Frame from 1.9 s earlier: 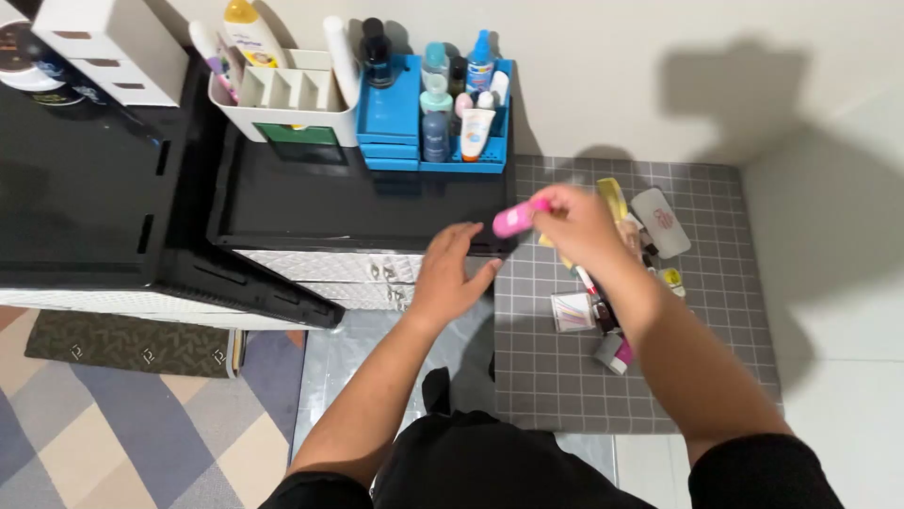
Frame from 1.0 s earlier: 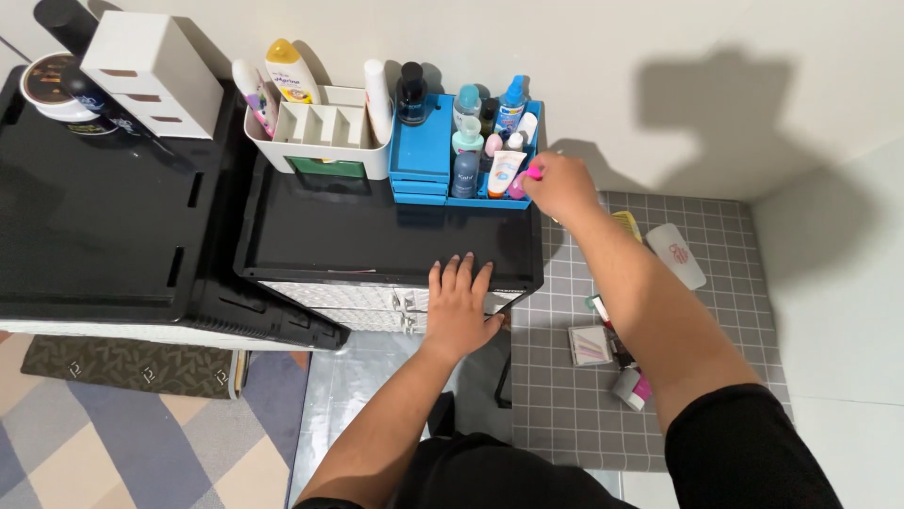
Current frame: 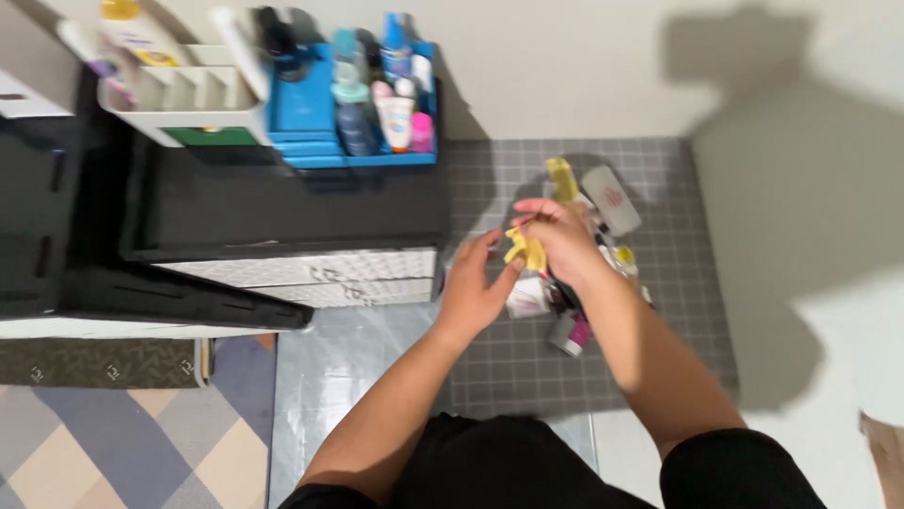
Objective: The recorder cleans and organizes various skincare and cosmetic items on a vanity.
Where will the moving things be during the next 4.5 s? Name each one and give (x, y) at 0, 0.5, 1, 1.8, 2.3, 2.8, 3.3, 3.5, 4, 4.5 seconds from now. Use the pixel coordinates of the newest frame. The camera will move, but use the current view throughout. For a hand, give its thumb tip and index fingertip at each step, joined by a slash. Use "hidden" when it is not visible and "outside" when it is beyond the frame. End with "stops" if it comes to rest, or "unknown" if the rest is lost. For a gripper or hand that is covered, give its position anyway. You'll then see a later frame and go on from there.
yellow cleaning cloth: (527, 250) (605, 325) (655, 287) (647, 284) (676, 284) (690, 244) (678, 280) (686, 279) (684, 275) (700, 287)
small clear bottle with gold cap and yellow label: (626, 260) (626, 260) (626, 260) (626, 260) (609, 277) (616, 271) (614, 288) (619, 289) hidden hidden
left hand: (519, 265)/(500, 232) (604, 327)/(595, 321) (582, 336)/(577, 334) (593, 329)/(583, 329) (668, 290)/(635, 259) (669, 291)/(662, 274) (678, 307)/(671, 302) (686, 307)/(681, 302) (654, 282)/(662, 259) (663, 280)/(681, 254)
right hand: (524, 228)/(517, 209) (611, 323)/(600, 306) (668, 267)/(659, 267) (642, 285)/(652, 278) (670, 298)/(659, 282) (713, 233)/(693, 232) (687, 276)/(671, 258) (693, 270)/(676, 267) (701, 316)/(697, 293) (704, 329)/(699, 321)

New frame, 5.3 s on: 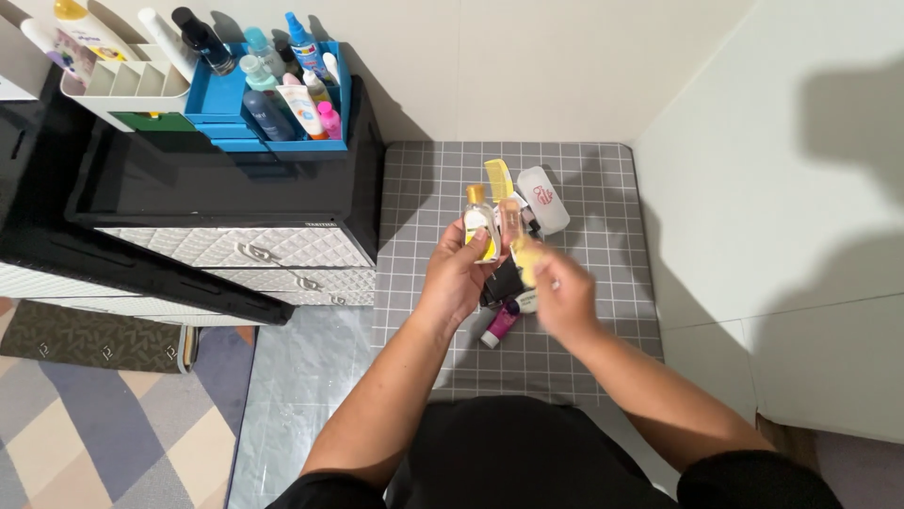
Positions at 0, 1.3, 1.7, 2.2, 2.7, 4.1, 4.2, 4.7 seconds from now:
yellow cleaning cloth: (527, 260) (517, 288) (530, 241) (500, 270) (477, 267) hidden hidden (430, 265)
small clear bottle with gold cap and yellow label: (480, 226) (513, 244) (503, 235) (483, 241) (478, 252) (337, 251) (329, 233) (338, 167)
left hand: (481, 228)/(485, 215) (525, 252)/(514, 228) (496, 233)/(514, 228) (496, 240)/(497, 228) (500, 259)/(482, 243) (291, 221)/(308, 228) (262, 203)/(282, 201) (256, 183)/(237, 156)
right hand: (532, 260)/(522, 255) (530, 261)/(514, 252) (551, 261)/(537, 244) (506, 287)/(499, 268) (503, 280)/(493, 276) (311, 225)/(312, 214) (305, 211)/(307, 202) (292, 135)/(304, 121)

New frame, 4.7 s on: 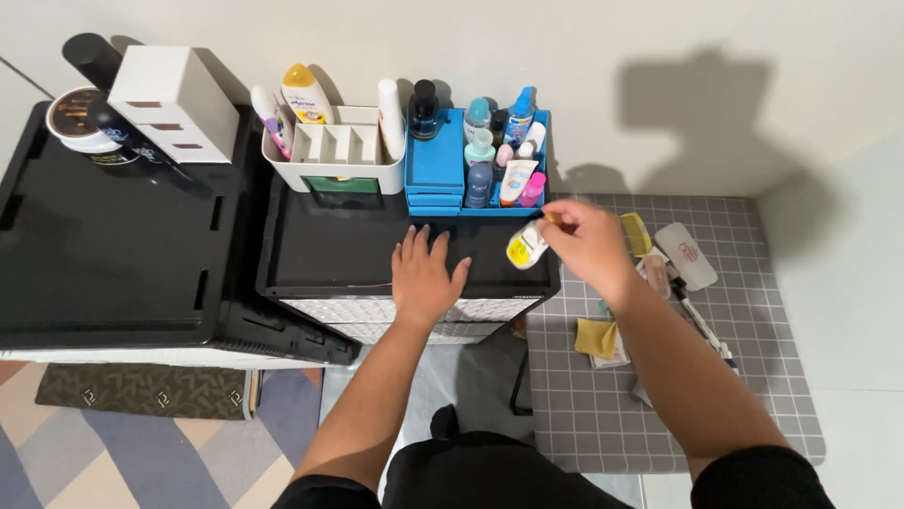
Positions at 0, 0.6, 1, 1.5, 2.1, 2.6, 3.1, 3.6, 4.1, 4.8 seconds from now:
small clear bottle with gold cap and yellow label: (530, 242) (505, 190) (506, 186) (461, 124) (448, 115) (450, 122) (452, 112) (456, 126) (399, 131) (341, 98)
left hand: (466, 261)/(443, 233) (461, 262)/(446, 239) (459, 261)/(444, 238) (459, 261)/(443, 238) (458, 260)/(443, 237) (458, 261)/(443, 237) (457, 260)/(443, 236) (457, 260)/(443, 237) (428, 249)/(414, 225) (396, 247)/(371, 218)
right hand: (540, 224)/(544, 209) (501, 182)/(520, 180) (503, 174)/(518, 169) (466, 115)/(470, 90) (451, 103)/(445, 90) (450, 109)/(459, 99) (445, 98)/(463, 92) (453, 102)/(465, 95) (395, 114)/(410, 103) (337, 87)/(337, 72)

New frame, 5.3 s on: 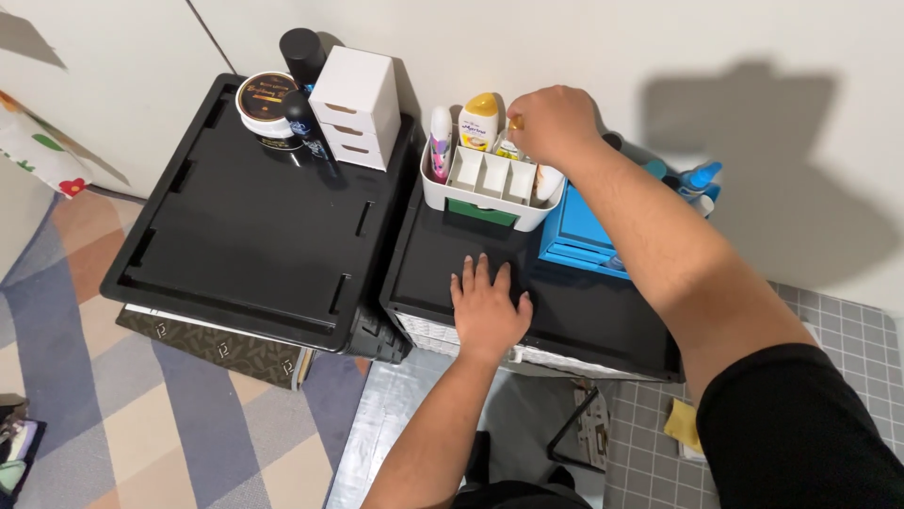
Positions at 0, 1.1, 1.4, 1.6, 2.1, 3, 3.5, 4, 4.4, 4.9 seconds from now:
yellow cleaning cloth: (684, 423) (684, 423) (684, 423) (684, 423) (684, 423) (684, 425) (672, 412) (815, 475) (850, 490) outside
left hand: (524, 297)/(505, 263) (525, 294)/(503, 264) (523, 293)/(502, 262) (538, 300)/(514, 277) (864, 496)/(862, 455) (746, 477)/(726, 451) (720, 444)/(708, 432) (854, 485)/(845, 486) (823, 418)/(800, 399) (818, 380)/(788, 351)
right hand: (509, 135)/(510, 120) (544, 178)/(539, 154) (615, 271)/(617, 250) (723, 339)/(728, 314) outside outside/(875, 505) outside outside/(864, 482) outside/(892, 488) outside

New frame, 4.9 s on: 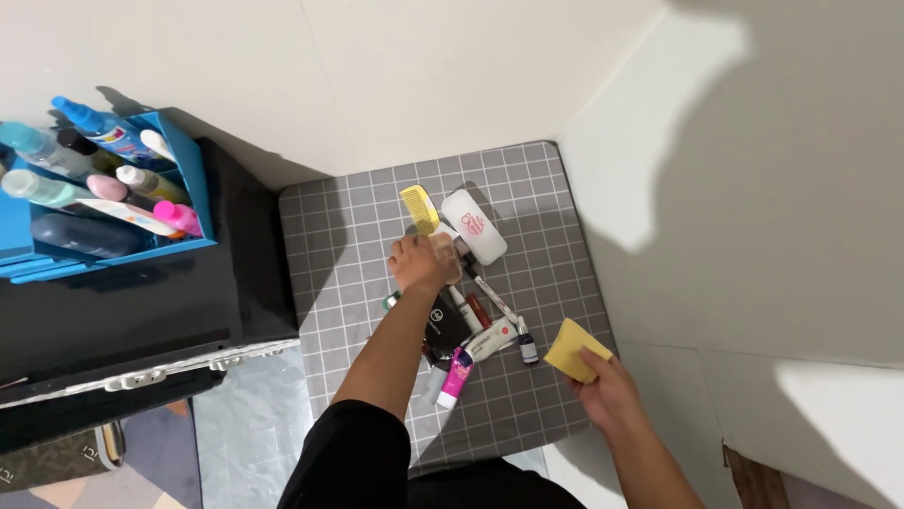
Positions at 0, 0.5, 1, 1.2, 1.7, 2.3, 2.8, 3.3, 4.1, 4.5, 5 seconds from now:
yellow cleaning cloth: (576, 351) (586, 313) (464, 330) (445, 351) (437, 387) (496, 361) (450, 393) (452, 416) (442, 378) (441, 377) (422, 421)
peach makeup compact case: (445, 257) (464, 275) (438, 314) (436, 322) (429, 344) (476, 376) (441, 353) (420, 338) (442, 400) (432, 371) (430, 422)
left hand: (450, 257)/(424, 240) (464, 271)/(466, 265) (434, 351)/(483, 350) (413, 358)/(454, 345) (388, 364)/(432, 358) (467, 402)/(464, 376) (433, 387)/(441, 375) (428, 374)/(424, 342) (411, 383)/(460, 370) (416, 370)/(430, 367) (411, 407)/(444, 396)
right hand: (586, 348)/(582, 342) (587, 323)/(588, 305) (439, 456)/(448, 370) (439, 462)/(435, 405) (449, 453)/(438, 453) (510, 381)/(498, 375) (464, 450)/(453, 444) (478, 418)/(466, 412) (447, 456)/(439, 455) (463, 430)/(453, 422) (439, 482)/(431, 477)

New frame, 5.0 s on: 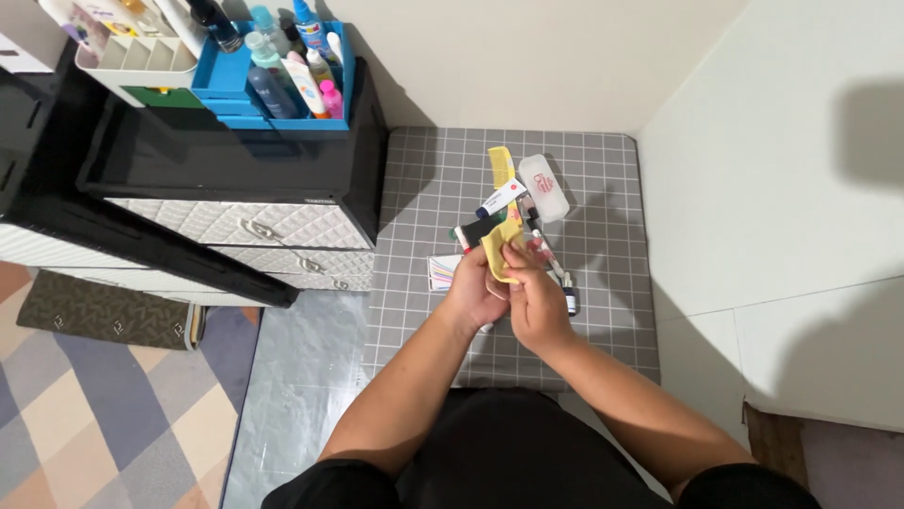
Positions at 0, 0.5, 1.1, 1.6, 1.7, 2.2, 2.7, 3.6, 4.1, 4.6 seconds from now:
yellow cleaning cloth: (500, 250) (465, 275) (478, 269) (460, 265) stops
peach makeup compact case: (496, 283) (469, 244) (381, 243) (358, 242) (357, 239) (343, 222) (239, 197) (60, 166) (64, 165) (69, 164)
left hand: (494, 236)/(523, 231) (454, 237)/(478, 224) (370, 223)/(385, 218) (343, 229)/(344, 232) (343, 232)/(345, 234) (332, 234)/(339, 231) (215, 193)/(222, 190) (53, 192)/(42, 157) (55, 188)/(45, 161) (58, 186)/(51, 158)
right hand: (512, 278)/(506, 273) (479, 296)/(471, 286) (490, 254)/(491, 248) (373, 247)/(375, 236) (370, 249)/(372, 242) (351, 238)/(355, 229) (260, 196)/(264, 191) (135, 142)/(136, 106) (142, 119)/(138, 88) (131, 112)/(140, 98)

